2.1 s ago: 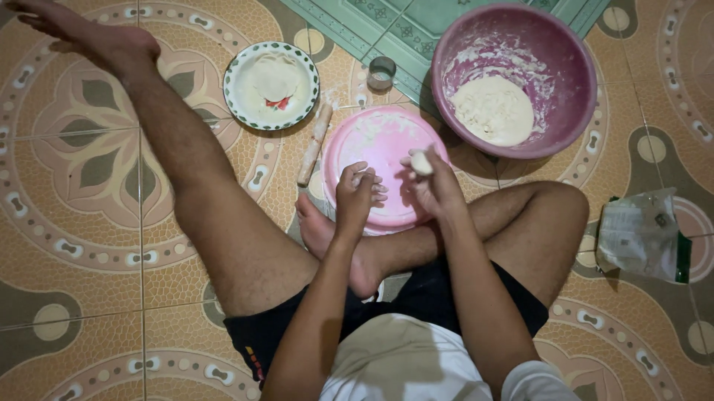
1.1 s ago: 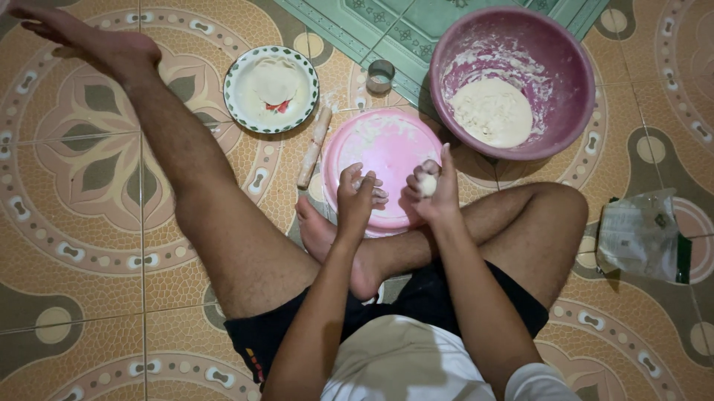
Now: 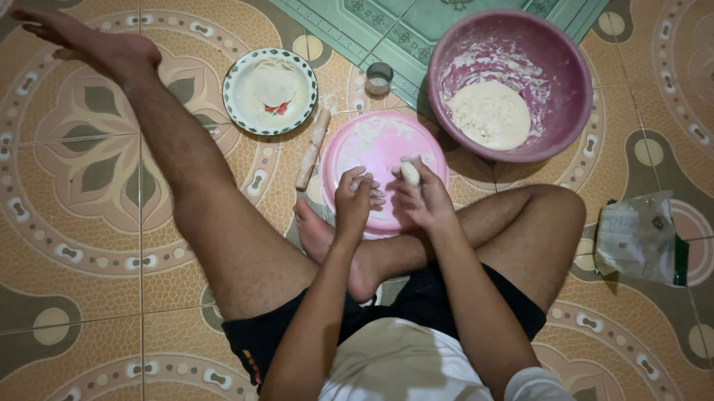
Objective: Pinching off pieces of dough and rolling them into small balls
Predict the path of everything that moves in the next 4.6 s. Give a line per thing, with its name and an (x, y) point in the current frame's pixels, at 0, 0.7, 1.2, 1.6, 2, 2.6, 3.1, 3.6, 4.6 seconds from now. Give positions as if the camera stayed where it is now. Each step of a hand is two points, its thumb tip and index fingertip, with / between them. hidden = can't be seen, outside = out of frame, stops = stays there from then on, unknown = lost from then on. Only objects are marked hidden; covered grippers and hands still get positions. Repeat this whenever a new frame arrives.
small piece of white dough: (409, 174) (408, 172) (425, 186) (411, 175) (406, 181) (406, 172) (384, 177) (387, 189) (385, 188)
left hand: (369, 178)/(364, 169) (363, 179)/(361, 169) (364, 177)/(364, 169) (366, 180)/(366, 171) (367, 180)/(367, 170) (369, 179)/(371, 172) (388, 184)/(388, 181) (385, 194)/(381, 188) (383, 194)/(382, 190)
right hand: (420, 158)/(402, 166) (425, 156)/(409, 162) (454, 153)/(422, 174) (420, 157)/(408, 159) (409, 163)/(402, 162) (417, 157)/(406, 155) (388, 182)/(385, 170) (390, 198)/(390, 193) (394, 190)/(391, 184)

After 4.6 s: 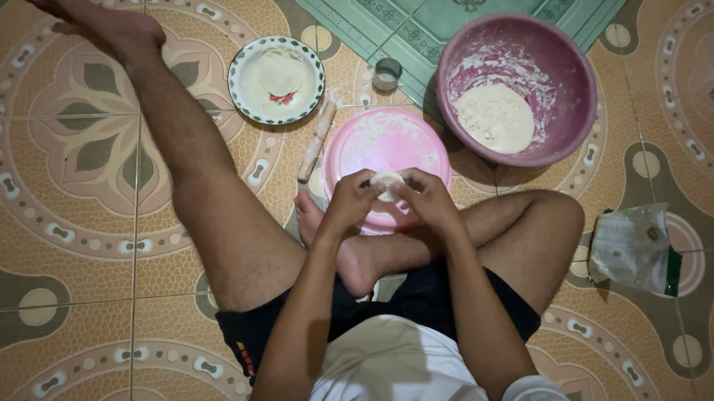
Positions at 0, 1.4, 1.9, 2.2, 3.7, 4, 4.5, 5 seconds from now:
left hand: (385, 190)/(384, 186) (383, 184)/(384, 179) (384, 192)/(385, 181) (375, 185)/(378, 179) (383, 190)/(379, 186) (387, 187)/(383, 179) (377, 178)/(380, 174) (379, 176)/(377, 172)
right hand: (396, 187)/(393, 180) (391, 185)/(391, 181) (395, 179)/(397, 180) (402, 174)/(390, 171) (391, 185)/(390, 182) (395, 193)/(396, 185) (399, 177)/(404, 163) (386, 185)/(385, 157)

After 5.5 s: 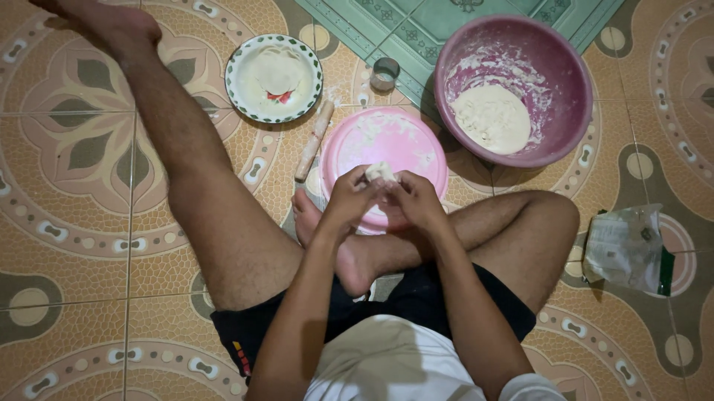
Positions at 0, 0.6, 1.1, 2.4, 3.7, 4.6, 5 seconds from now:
small piece of white dough: (379, 173) (387, 176) (388, 179) (384, 178) (386, 187) (386, 174) (385, 179)
left hand: (387, 182)/(384, 168) (379, 178)/(378, 167) (388, 189)/(383, 181) (378, 180)/(375, 167) (369, 185)/(378, 162) (382, 189)/(383, 178) (380, 182)/(381, 173)
right hand: (385, 186)/(387, 191) (395, 177)/(394, 176) (395, 179)/(394, 176) (392, 176)/(394, 170) (399, 174)/(393, 170) (391, 185)/(394, 169) (389, 189)/(390, 180)

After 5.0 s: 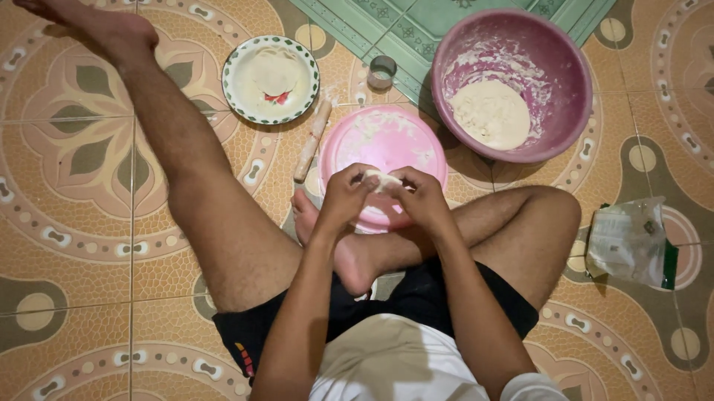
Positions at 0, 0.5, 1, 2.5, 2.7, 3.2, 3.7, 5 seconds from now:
right hand: (388, 188)/(388, 180) (387, 189)/(386, 177) (388, 185)/(386, 180) (387, 177)/(391, 176) (389, 181)/(401, 156) (386, 187)/(386, 171) (387, 181)/(388, 177) (390, 182)/(390, 180)

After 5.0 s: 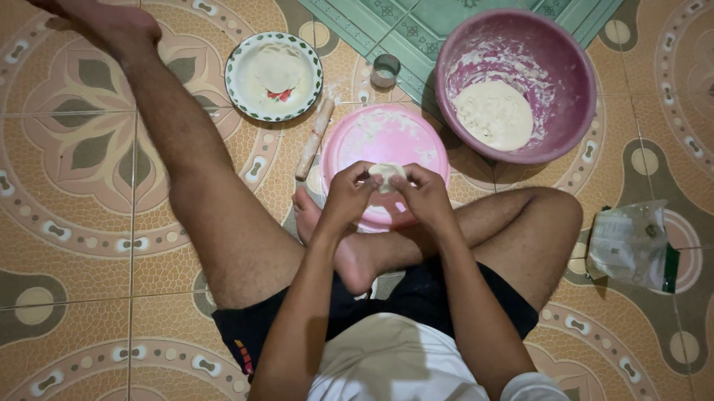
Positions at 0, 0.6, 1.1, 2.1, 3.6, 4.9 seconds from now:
left hand: (382, 181)/(384, 173) (383, 179)/(383, 175) (389, 186)/(390, 173) (377, 174)/(372, 162) (381, 182)/(381, 176) (390, 184)/(388, 185)
right hand: (393, 180)/(393, 178) (391, 184)/(390, 177) (395, 177)/(393, 172) (384, 188)/(388, 159) (389, 190)/(390, 175) (392, 181)/(392, 170)

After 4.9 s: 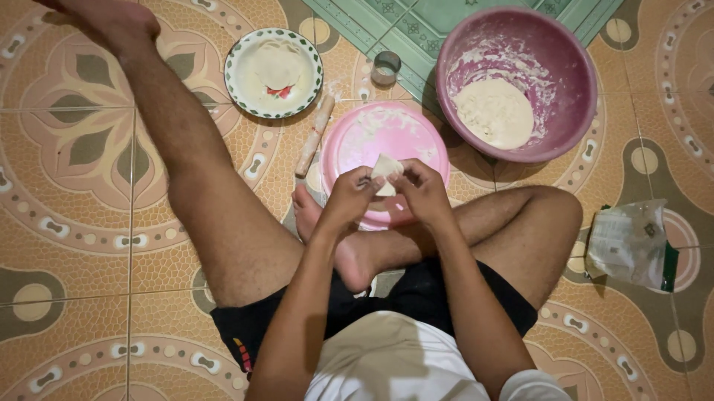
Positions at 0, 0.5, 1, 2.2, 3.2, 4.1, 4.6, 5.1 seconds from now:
left hand: (391, 183)/(389, 183) (370, 172)/(379, 171) (383, 174)/(377, 164) (383, 186)/(382, 182) (379, 177)/(380, 172) (380, 182)/(382, 172) (391, 184)/(390, 172) (383, 183)/(380, 167)

